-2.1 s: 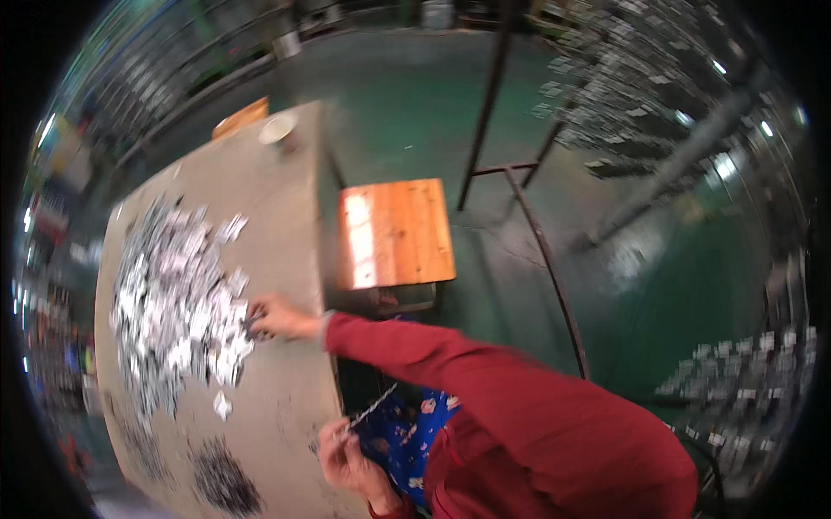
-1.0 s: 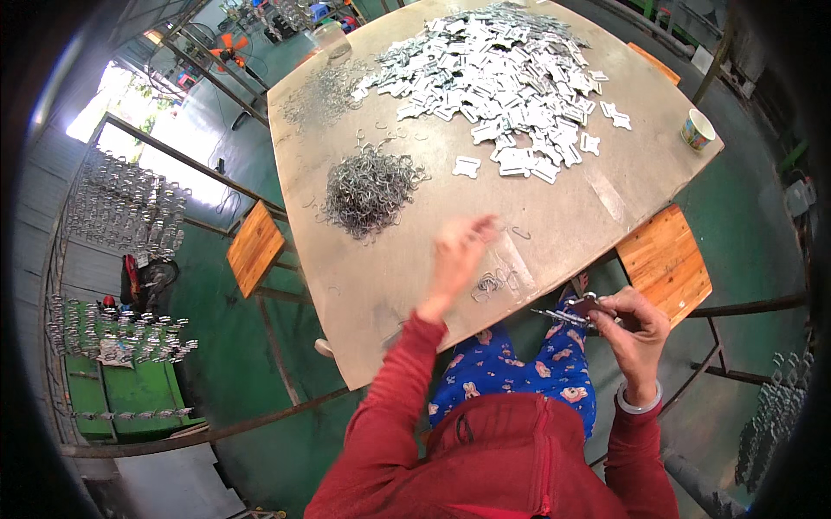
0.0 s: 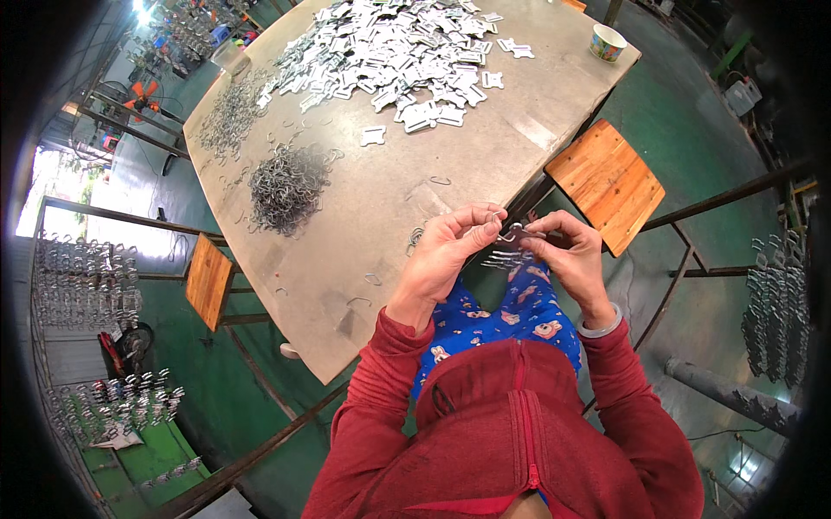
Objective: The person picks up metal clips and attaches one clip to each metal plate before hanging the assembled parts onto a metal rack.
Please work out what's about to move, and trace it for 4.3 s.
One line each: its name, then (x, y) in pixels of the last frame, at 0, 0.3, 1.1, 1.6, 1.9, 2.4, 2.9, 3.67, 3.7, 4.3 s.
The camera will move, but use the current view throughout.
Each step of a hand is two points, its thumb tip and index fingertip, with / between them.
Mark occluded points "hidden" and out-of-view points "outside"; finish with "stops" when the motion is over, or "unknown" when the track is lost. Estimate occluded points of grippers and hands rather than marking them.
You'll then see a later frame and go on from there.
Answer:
chain of hooked metal plates: (504, 257) (504, 253) (516, 246) (507, 246) (508, 234) (492, 254) (482, 250) (496, 273) (496, 274) (508, 259)
flat metal plate: hidden hidden (436, 119) (501, 170) (519, 205) (515, 228) (508, 224) (505, 243) (504, 244) (513, 251)
left hand: (494, 224)/(503, 218) (495, 222)/(502, 215) (505, 251)/(507, 244) (498, 249)/(499, 240) (502, 242)/(503, 236) (497, 246)/(486, 224) (331, 205)/(324, 207) (408, 209)/(416, 199) (426, 217)/(435, 208) (501, 234)/(508, 225)
right hand: (525, 241)/(529, 231) (529, 242)/(531, 233) (433, 127)/(454, 109) (493, 184)/(487, 159) (514, 221)/(504, 180) (523, 228)/(528, 215) (517, 227)/(521, 220) (515, 243)/(510, 232) (515, 245)/(510, 234) (523, 257)/(521, 247)

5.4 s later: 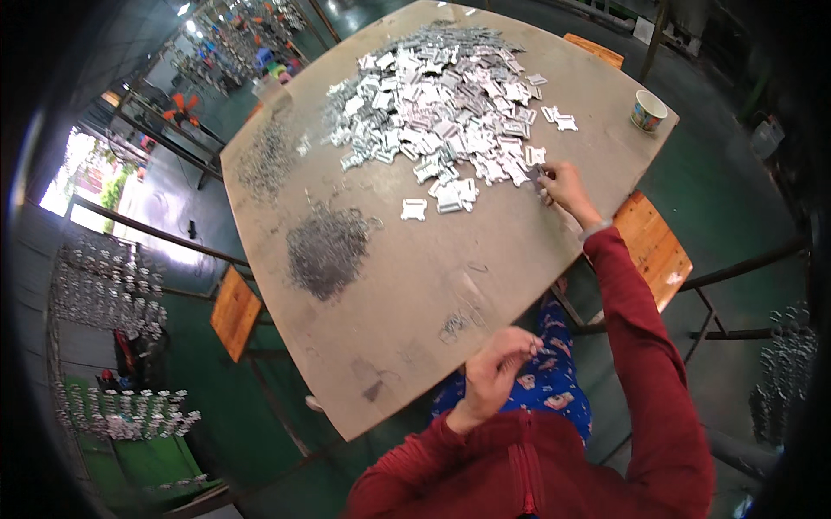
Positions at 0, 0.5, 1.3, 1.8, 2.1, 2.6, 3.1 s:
chain of hooked metal plates: (535, 350) (535, 330) (502, 351) (524, 352) (537, 353) (551, 357) (611, 389)
flat metal plate: (538, 179) (532, 284) (530, 329) (532, 313) (538, 318) (555, 327) hidden
left hand: (527, 351)/(528, 347) (528, 329)/(534, 325) (364, 269)/(356, 275) (327, 276)/(325, 274) (388, 268)/(388, 257) (545, 325)/(549, 316) (617, 353)/(629, 359)
right hand: (538, 184)/(538, 182) (543, 295)/(545, 279) (542, 336)/(548, 329) (546, 324)/(550, 314) (551, 330)/(556, 318) (566, 336)/(570, 325) (615, 360)/(635, 349)

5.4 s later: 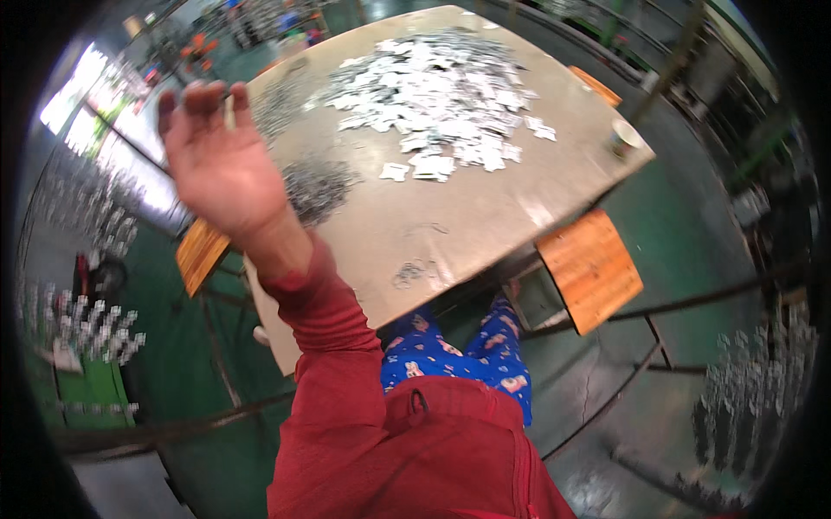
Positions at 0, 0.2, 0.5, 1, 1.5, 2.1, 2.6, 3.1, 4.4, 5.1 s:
pile of metal plates: (435, 97) (435, 97) (435, 97) (435, 110) (439, 118) stops
left hand: (187, 127)/(183, 92) (347, 94)/(357, 86) (382, 105)/(368, 104) (343, 87)/(333, 91) (389, 97)/(380, 100) (471, 149)/(457, 147) (363, 173)/(368, 172) (351, 184)/(355, 178) (457, 252)/(461, 249) (446, 262)/(447, 258)

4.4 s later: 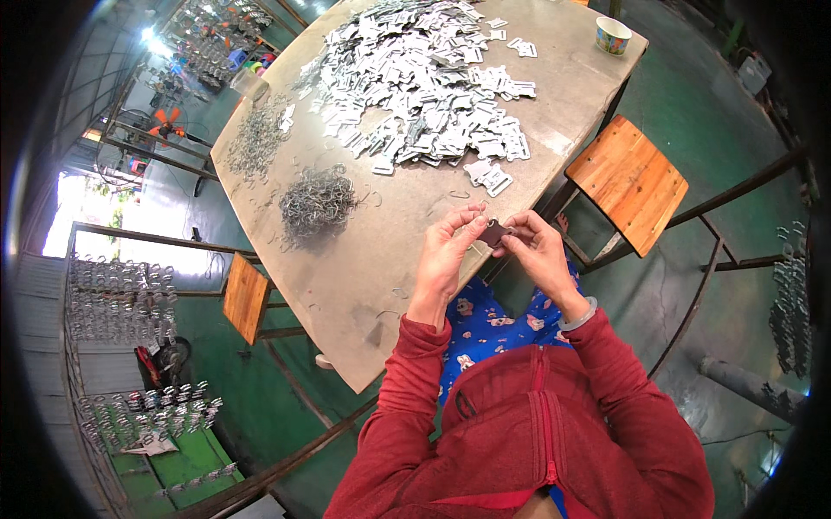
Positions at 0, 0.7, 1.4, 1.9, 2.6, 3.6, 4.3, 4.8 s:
chain of hooked metal plates: (493, 234) (484, 243) (517, 249) (510, 237) (508, 263) (503, 254) (511, 254) (494, 247)
flat metal plate: (496, 182) (482, 176) (508, 198) (517, 213) (514, 241) hidden hidden hidden
flat metal plate: (479, 170) (479, 170) (479, 170) (479, 170) (479, 170) (477, 174) (500, 201) (488, 215)
left hand: (480, 219)/(483, 213) (471, 235)/(471, 229) (509, 240)/(506, 234) (395, 204)/(386, 202) (500, 227)/(502, 221) (489, 258)/(486, 254) (501, 246)/(502, 241) (454, 233)/(446, 219)
right hand: (506, 237)/(504, 227) (492, 193)/(495, 166) (521, 190)/(514, 183) (533, 205)/(527, 197) (528, 235)/(521, 227) (476, 181)/(492, 172) (506, 202)/(507, 187) (513, 218)/(517, 206)

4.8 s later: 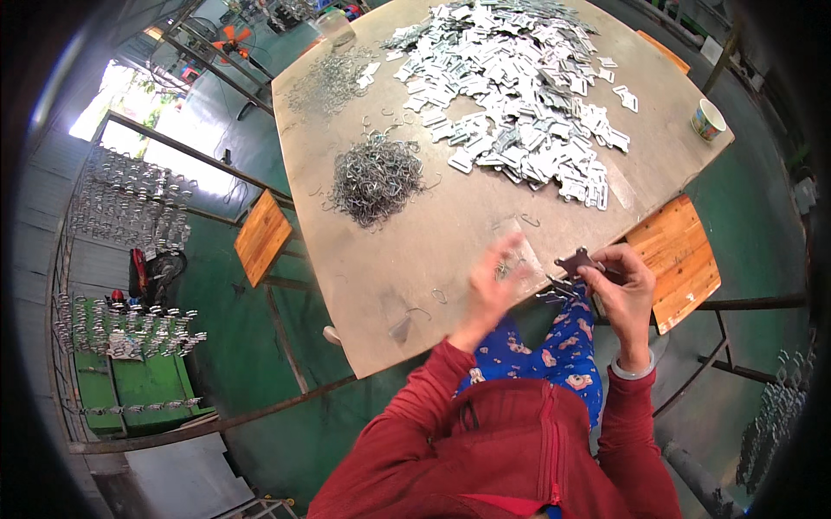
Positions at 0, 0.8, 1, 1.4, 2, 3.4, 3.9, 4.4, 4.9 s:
chain of hooked metal plates: (558, 289) (567, 309) (571, 311) (570, 311) (587, 301) (565, 299) (576, 314) (571, 323) (584, 308)
flat metal plate: (576, 263) (585, 296) (583, 304) (586, 297) hidden hidden hidden hidden hidden
flat metal plate: hidden hidden hidden hidden (594, 191) (595, 288) (595, 290) (592, 296) (589, 301)
left hand: (518, 258)/(515, 241) (556, 270)/(560, 264) (573, 283)/(575, 276) (572, 282)/(573, 275) (572, 294)/(575, 286) (515, 256)/(510, 241) (424, 210)/(421, 207) (580, 291)/(580, 285) (580, 291)/(582, 286)
right hand: (585, 268)/(593, 259) (588, 294)/(593, 289) (585, 302)/(591, 298) (588, 299)/(592, 293) (600, 209)/(599, 184) (613, 288)/(622, 282) (613, 295)/(619, 289) (598, 305)/(598, 297) (606, 301)/(604, 290)

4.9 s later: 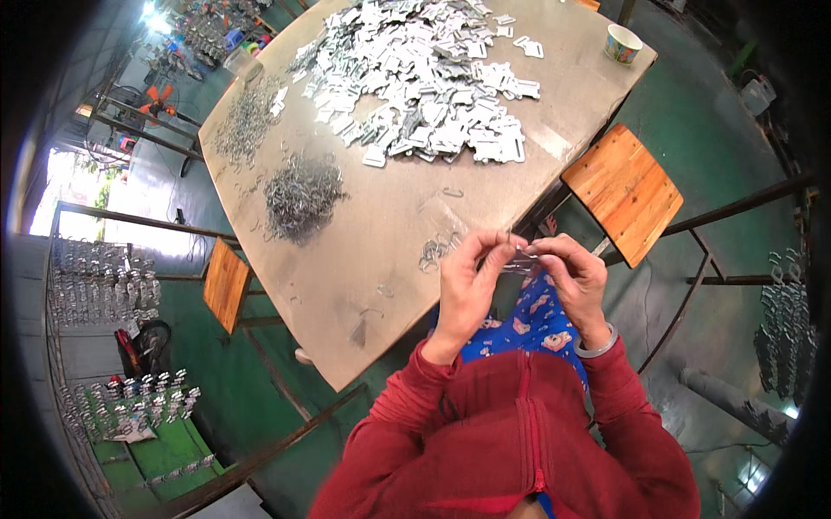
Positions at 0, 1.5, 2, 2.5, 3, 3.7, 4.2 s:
chain of hooked metal plates: (521, 263) (535, 263) (499, 273) (510, 279) (516, 279) (532, 262) (521, 261)
flat metal plate: hidden (526, 219) (527, 242) (529, 250) (521, 261) hidden hidden
flat metal plate: hidden hidden hidden hidden (517, 147) (516, 141) (526, 166)
left hand: (509, 247)/(511, 242) (525, 265)/(525, 257) (332, 227)/(328, 225) (397, 224)/(400, 222) (507, 246)/(511, 241) (514, 264)/(514, 257) (516, 267)/(516, 259)
right hand: (545, 249)/(539, 239) (540, 207)/(535, 193) (544, 234)/(540, 217) (545, 246)/(539, 223) (539, 261)/(530, 251) (516, 156)/(520, 135) (533, 160)/(523, 151)

